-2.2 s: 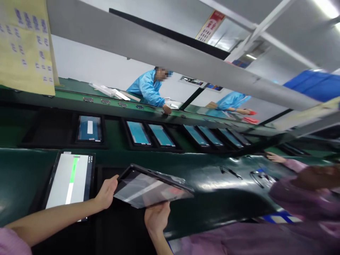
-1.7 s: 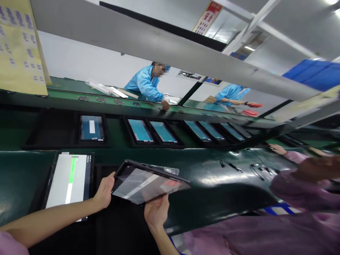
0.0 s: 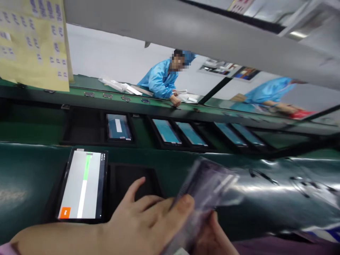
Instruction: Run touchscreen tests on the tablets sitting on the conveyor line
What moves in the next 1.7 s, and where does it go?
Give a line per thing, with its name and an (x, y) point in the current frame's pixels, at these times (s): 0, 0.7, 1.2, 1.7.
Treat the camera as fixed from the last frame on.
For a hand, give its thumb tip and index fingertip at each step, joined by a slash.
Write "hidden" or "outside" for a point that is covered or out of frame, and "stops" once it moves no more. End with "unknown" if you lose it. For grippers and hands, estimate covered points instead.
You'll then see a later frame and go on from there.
black tablet with protective film: (199, 202) (184, 203) (180, 205) (176, 206)
left hand: outside/(190, 204) outside/(172, 183) outside/(213, 243) (163, 206)/(143, 158)
right hand: (207, 214)/(192, 204) (202, 206)/(189, 195) unknown

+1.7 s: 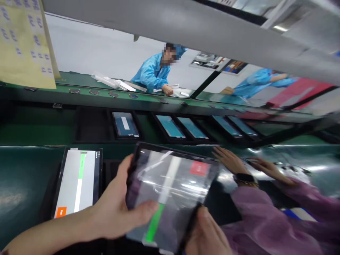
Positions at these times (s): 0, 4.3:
left hand: (153, 199)/(134, 154) (60, 194)/(63, 181)

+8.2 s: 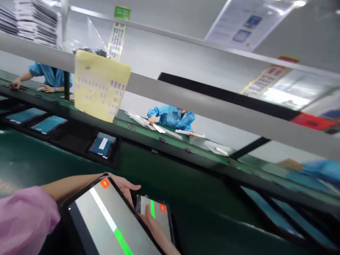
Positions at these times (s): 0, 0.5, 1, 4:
black tablet with protective film: (112, 225) (134, 230) (160, 236) (229, 187)
left hand: (137, 189)/(133, 200) (135, 179)/(169, 216) (136, 231)/(127, 186) (135, 206)/(138, 192)

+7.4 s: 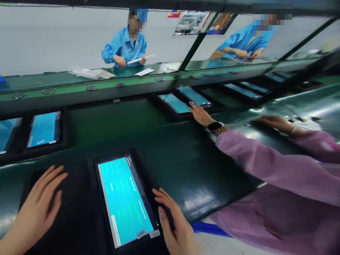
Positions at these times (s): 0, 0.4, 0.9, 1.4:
black tablet with white label: (126, 200) (123, 198) (124, 207) (127, 207)
right hand: (161, 210)/(154, 201) (149, 235)/(140, 234) (145, 219)/(136, 216) (139, 202)/(130, 196)

